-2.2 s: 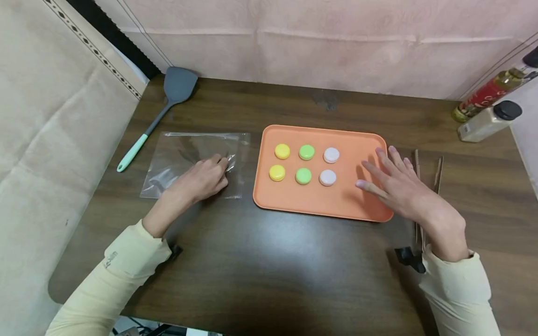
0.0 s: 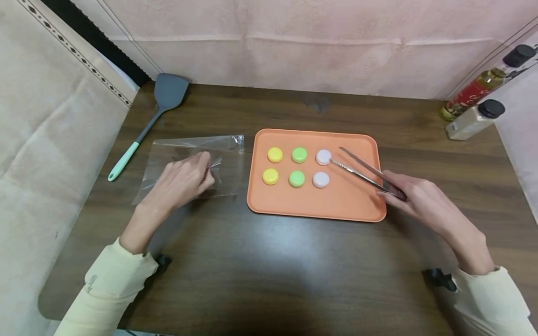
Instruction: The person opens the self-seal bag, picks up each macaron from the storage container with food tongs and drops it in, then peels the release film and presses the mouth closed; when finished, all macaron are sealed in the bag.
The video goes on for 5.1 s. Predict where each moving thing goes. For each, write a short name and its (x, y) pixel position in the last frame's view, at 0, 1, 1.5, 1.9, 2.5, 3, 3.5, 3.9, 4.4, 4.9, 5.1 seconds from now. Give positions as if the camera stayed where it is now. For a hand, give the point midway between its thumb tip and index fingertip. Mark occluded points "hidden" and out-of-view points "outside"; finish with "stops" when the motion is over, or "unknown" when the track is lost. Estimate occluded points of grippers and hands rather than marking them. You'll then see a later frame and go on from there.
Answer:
metal food tongs: (370, 175) (328, 167) (262, 177) (247, 175) (240, 174) (222, 172) (213, 173) (209, 174) (212, 175) (281, 166) (326, 171)
pale lavender macaron: (324, 157) (288, 151) (223, 171) (211, 172) (204, 172) hidden hidden hidden hidden hidden hidden
right hand: (377, 190) (336, 183) (270, 185) (251, 181) (248, 181) (233, 181) (223, 183) (218, 184) (225, 179) (293, 175) (340, 189)

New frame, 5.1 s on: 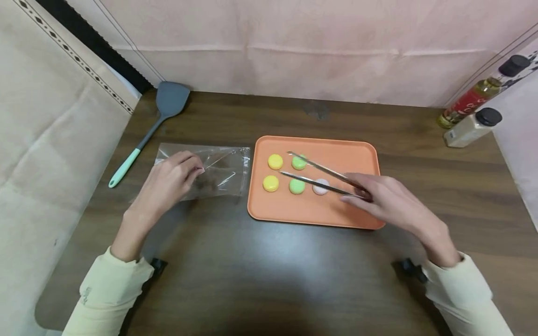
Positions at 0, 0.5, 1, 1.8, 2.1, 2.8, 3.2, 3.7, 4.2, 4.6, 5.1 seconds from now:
metal food tongs: (326, 178) (364, 204) (363, 204) (311, 186) (284, 186) (247, 179) (234, 176) (220, 176) (213, 174) (210, 173) (219, 175)
pale lavender macaron: (320, 187) (320, 187) (321, 185) (269, 174) (245, 176) (213, 173) (202, 169) hidden hidden hidden hidden
right hand: (340, 196) (376, 214) (374, 213) (326, 200) (299, 198) (260, 186) (246, 184) (235, 183) (226, 179) (222, 179) (234, 182)

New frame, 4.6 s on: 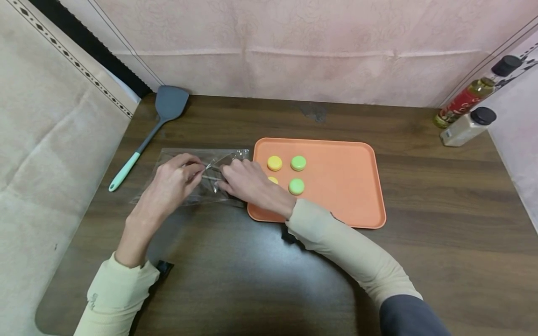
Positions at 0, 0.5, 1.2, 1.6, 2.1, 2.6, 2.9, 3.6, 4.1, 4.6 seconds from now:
metal food tongs: (210, 175) (219, 177) (292, 182) (327, 193) (334, 196) (334, 192) (314, 185) (264, 181) (241, 185) (225, 186)
green macaron: (296, 186) (296, 186) (296, 186) (296, 186) (298, 186) (297, 180) (278, 174) (233, 172) (212, 180) (198, 185)
right hand: (222, 181) (234, 184) (310, 196) (343, 206) (345, 208) (344, 201) (328, 197) (281, 193) (255, 193) (237, 193)

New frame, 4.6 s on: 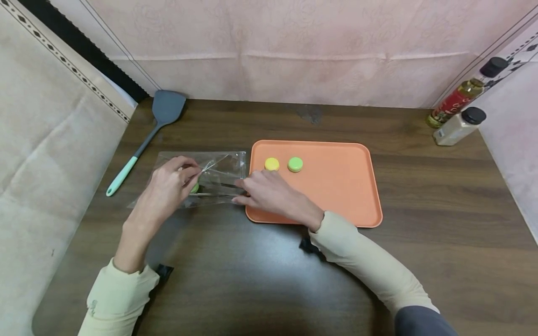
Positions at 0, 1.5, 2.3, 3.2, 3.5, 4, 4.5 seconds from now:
metal food tongs: (222, 189) (265, 182) (333, 170) (333, 175) (325, 174) (292, 180) (259, 182)
green macaron: (295, 164) (295, 164) (295, 164) (296, 165) (289, 163) (254, 172) (225, 177)
right hand: (234, 195) (276, 191) (345, 185) (343, 188) (336, 189) (304, 193) (277, 195)

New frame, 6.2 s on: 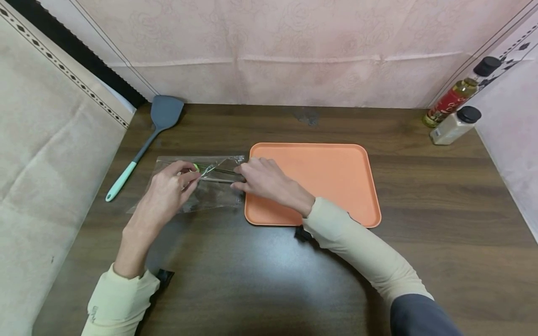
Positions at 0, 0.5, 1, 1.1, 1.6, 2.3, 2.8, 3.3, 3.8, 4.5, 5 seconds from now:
metal food tongs: (221, 176) (235, 178) (267, 184) (277, 184) (303, 185) (303, 195) (292, 189) (268, 187) (238, 192) (233, 194) (264, 185)
yellow macaron: (266, 189) (266, 189) (266, 189) (266, 189) (266, 189) (266, 189) (255, 184) (233, 181) (206, 186) (201, 188) (201, 188)
right hand: (231, 179) (248, 190) (281, 198) (292, 197) (318, 200) (315, 206) (305, 202) (285, 200) (255, 203) (246, 201) (278, 197)

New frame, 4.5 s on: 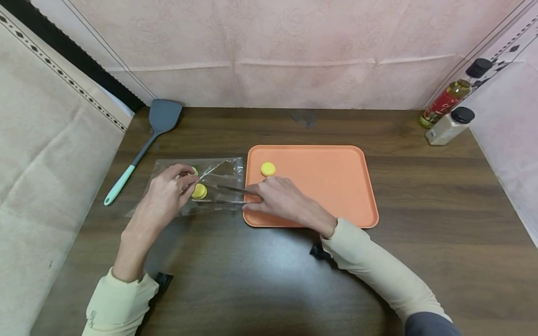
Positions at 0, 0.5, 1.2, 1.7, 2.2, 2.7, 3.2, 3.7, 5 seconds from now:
metal food tongs: (231, 196) (262, 187) (294, 177) (299, 179) (297, 179) (275, 184) (247, 186) (235, 180) (317, 177)
yellow macaron: (268, 169) (268, 169) (268, 169) (268, 169) (266, 170) (240, 177) (216, 179) (205, 174) (204, 174)
right hand: (245, 203) (277, 198) (307, 191) (311, 190) (310, 193) (287, 197) (265, 197) (249, 192) (331, 198)

